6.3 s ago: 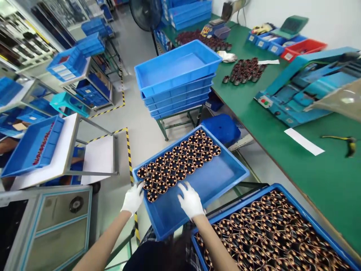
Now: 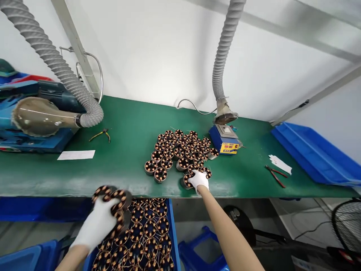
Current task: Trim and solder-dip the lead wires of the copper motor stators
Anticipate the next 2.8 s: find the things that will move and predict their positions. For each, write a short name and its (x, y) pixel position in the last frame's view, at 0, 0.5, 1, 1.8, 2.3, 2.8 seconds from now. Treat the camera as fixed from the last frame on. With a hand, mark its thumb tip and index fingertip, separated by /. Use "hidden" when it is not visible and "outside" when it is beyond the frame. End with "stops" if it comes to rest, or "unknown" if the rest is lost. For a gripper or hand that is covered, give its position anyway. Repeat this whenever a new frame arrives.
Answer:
bunch of copper stators: (114, 208) (148, 158) (144, 155) hidden hidden hidden
left hand: (118, 201)/(126, 193) (152, 164)/(153, 156) outside unknown

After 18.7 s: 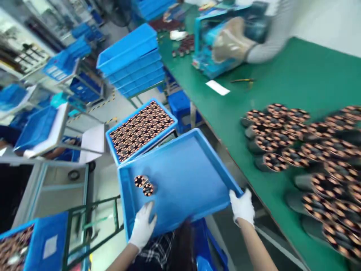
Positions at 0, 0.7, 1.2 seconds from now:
shallow blue plastic tray: (178, 184) (169, 192) (162, 190)
pair of copper stators: (144, 185) (156, 174) (186, 152)
left hand: (153, 216)/(153, 205) (157, 178)/(158, 170) (188, 155)/(192, 144)
right hand: (231, 191)/(241, 187) (212, 163)/(217, 167) (213, 162)/(217, 163)

